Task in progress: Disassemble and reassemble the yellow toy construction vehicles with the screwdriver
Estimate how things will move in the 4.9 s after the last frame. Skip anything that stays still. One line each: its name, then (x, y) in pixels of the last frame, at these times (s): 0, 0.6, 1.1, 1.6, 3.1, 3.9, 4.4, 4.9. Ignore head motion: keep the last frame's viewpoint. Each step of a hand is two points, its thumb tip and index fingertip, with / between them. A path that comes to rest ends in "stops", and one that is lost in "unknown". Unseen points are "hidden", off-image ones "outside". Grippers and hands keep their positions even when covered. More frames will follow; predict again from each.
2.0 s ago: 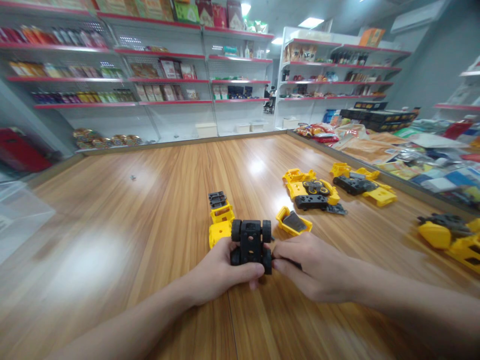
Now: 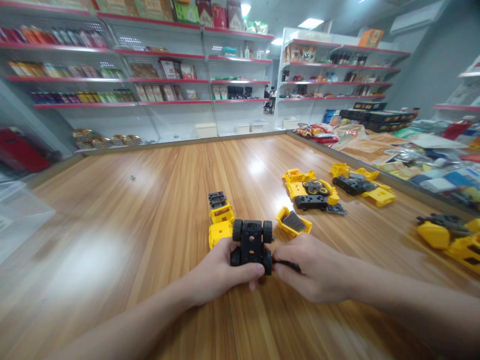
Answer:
black wheeled toy chassis: (252, 246) (247, 248) (249, 264) (260, 303) (239, 251) (244, 244) (246, 245) (258, 301)
black screwdriver: (288, 265) (288, 250) (287, 245) (297, 222) (284, 238) (291, 228) stops
yellow toy dump bed: (293, 224) (293, 224) (293, 224) (293, 224) (293, 224) (282, 227) stops
dark gray rectangular plate: (295, 222) (295, 222) (295, 222) hidden hidden (283, 226) hidden hidden
gray toy screw: hidden hidden (270, 238) (270, 238) (271, 251) (278, 247) (281, 245) (281, 245)
left hand: (264, 270)/(268, 257) (253, 265)/(265, 250) (248, 274)/(259, 263) (258, 341)/(269, 297) (233, 243)/(235, 222) (231, 246)/(254, 224) (233, 243)/(257, 226) (253, 316)/(266, 283)
right hand: (281, 270)/(282, 279) (283, 255)/(281, 262) (284, 244)/(276, 240) (292, 222)/(283, 222) (277, 240)/(269, 230) (285, 235)/(286, 226) (287, 228)/(287, 232) (287, 228)/(288, 234)

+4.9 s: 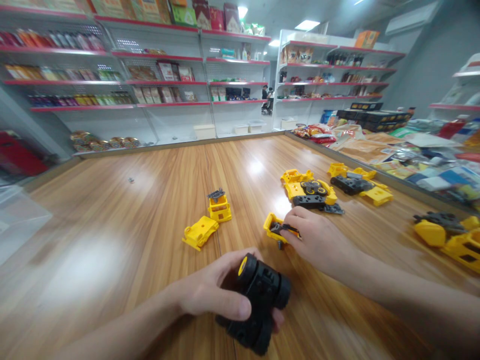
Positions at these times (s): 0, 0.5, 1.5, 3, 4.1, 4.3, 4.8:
black wheeled toy chassis: (257, 302) (260, 315) (257, 323) stops
black screwdriver: (289, 229) (290, 230) (290, 230) hidden (271, 275) (283, 238) (289, 228)
yellow toy cab: (219, 209) (219, 209) (219, 209) (244, 236) (231, 239) (231, 237) (239, 234)
dark gray toy seat insert: (217, 194) (217, 194) (217, 194) (237, 214) (245, 227) stops
left hand: (252, 317)/(265, 284) (261, 277)/(273, 249) (230, 233)/(223, 208) (239, 235)/(241, 231) (221, 220)/(228, 219) (222, 220)/(232, 223) (231, 227)/(235, 236)
right hand: (285, 229)/(286, 234) (285, 228)/(286, 233) (287, 228)/(278, 219) (272, 278)/(249, 278) (274, 273)/(261, 274) (280, 238)/(268, 231) (284, 228)/(285, 232)

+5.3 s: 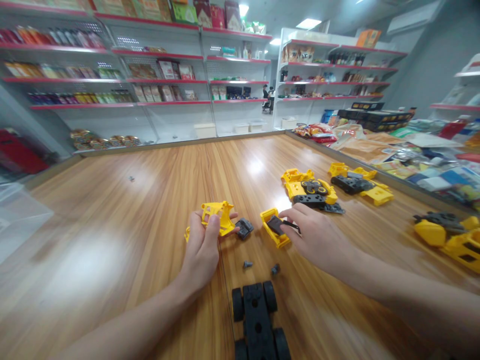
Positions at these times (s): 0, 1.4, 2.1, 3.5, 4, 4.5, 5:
black screwdriver: (290, 226) (270, 247) (273, 250) (287, 255) (292, 247) (293, 241) (293, 241)
yellow toy cab: (217, 217) (233, 225) (232, 235) (249, 246) (257, 256) (256, 257) (255, 252)
dark gray toy seat insert: (244, 228) (256, 242) (260, 244) (264, 233) (269, 231) stops
yellow toy dump bed: (275, 228) (280, 216) stops
dark gray rectangular plate: (275, 225) (281, 214) stops
left hand: (212, 215)/(218, 214) (241, 228)/(238, 229) (225, 220)/(228, 221) (242, 234)/(251, 226) (248, 259)/(256, 234) (247, 264)/(256, 233) (246, 259)/(253, 231)
right hand: (285, 224)/(281, 224) (270, 249)/(258, 244) (277, 249)/(260, 244) (276, 251)/(266, 255) (271, 249)/(271, 246) (272, 249)/(274, 226) (277, 240)/(271, 229)

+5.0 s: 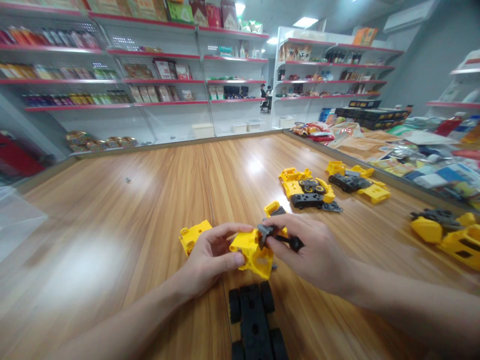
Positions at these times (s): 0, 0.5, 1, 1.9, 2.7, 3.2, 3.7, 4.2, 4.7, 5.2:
black screwdriver: (289, 241) (287, 251) (286, 251) (285, 249) (290, 242) (309, 205) (295, 210) (299, 226) (295, 231) (283, 242)
yellow toy cab: (252, 253) (251, 250) (253, 249) (252, 247) (251, 243) (236, 220) (246, 230) (247, 234) (250, 241) (245, 235)
dark gray toy seat insert: (264, 235) (265, 241) (265, 242) hidden hidden (228, 226) (240, 232) (241, 235) (243, 241) (240, 236)
dark gray rectangular plate: (277, 212) (277, 212) (277, 212) (277, 212) (277, 212) (277, 212) (276, 215) (268, 220) (268, 226) (256, 229)
left hand: (243, 259)/(250, 231) (247, 260)/(251, 232) (249, 263)/(253, 229) (249, 261)/(254, 227) (246, 258)/(254, 233) (225, 231)/(237, 226) (239, 235)/(247, 229) (237, 241)/(253, 232) (240, 241)/(258, 237) (238, 237)/(255, 233)
right hand: (274, 240)/(267, 229) (273, 254)/(265, 234) (272, 255)/(271, 240) (267, 253)/(261, 246) (269, 247)/(266, 254) (292, 204)/(287, 201) (284, 212)/(288, 216) (279, 227)/(277, 223) (281, 229)/(271, 223) (271, 245)/(260, 223)

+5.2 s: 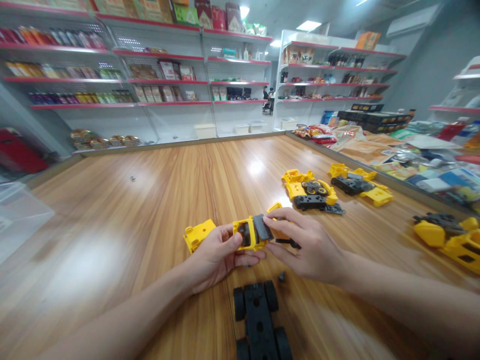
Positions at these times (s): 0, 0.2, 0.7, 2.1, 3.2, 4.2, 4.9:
black screwdriver: (287, 242) (289, 241) (288, 236) (296, 224) (285, 233) (289, 229) (298, 231)
yellow toy cab: (249, 234) (250, 236) (235, 228) (231, 222) (233, 223) (247, 237) (251, 238)
yellow toy dump bed: (275, 208) (275, 208) (275, 208) (275, 208) (273, 231) (276, 240) (279, 242)
dark gray rectangular plate: (262, 228) (265, 230) (268, 230) (265, 257) stops
left hand: (243, 236)/(259, 233) (243, 239)/(259, 235) (225, 217)/(239, 236) (225, 217)/(230, 228) (238, 226)/(234, 220) (252, 244)/(247, 236) (250, 258)/(254, 236)
right hand: (275, 245)/(264, 223) (275, 245)/(267, 230) (274, 242)/(268, 226) (288, 223)/(280, 222) (280, 233)/(281, 238) (279, 232)/(277, 233) (278, 232)/(279, 233)

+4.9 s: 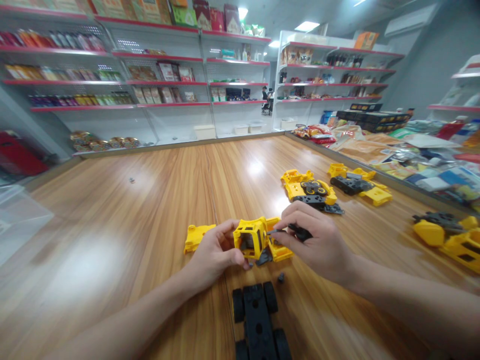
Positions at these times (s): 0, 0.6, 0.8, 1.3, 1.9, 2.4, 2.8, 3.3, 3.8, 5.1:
black screwdriver: (297, 232) (295, 230) (299, 231) (296, 238) (289, 241) (289, 232) (286, 246) (283, 244) (290, 236) (286, 241)
yellow toy cab: (251, 239) (251, 240) (254, 240) (253, 242) (251, 238) (235, 235) (236, 233) (246, 243) (254, 241) (252, 251)
small gray square cap: (271, 235) (272, 232) (275, 226) (275, 232) (265, 235) (237, 241) (262, 277) stops
left hand: (249, 259)/(254, 237) (250, 267)/(252, 237) (254, 270)/(248, 242) (259, 275)/(246, 245) (258, 259)/(249, 242) (239, 230)/(243, 231) (241, 229)/(245, 234) (252, 246)/(253, 243) (250, 258)/(256, 233) (252, 282)/(258, 247)
right hand: (277, 232)/(278, 233) (276, 229)/(279, 236) (279, 227)/(281, 233) (279, 235)/(287, 244) (271, 242)/(271, 241) (280, 233)/(277, 235) (274, 245)/(265, 239) (267, 243)/(267, 244) (276, 236)/(272, 235) (271, 243)/(266, 238)

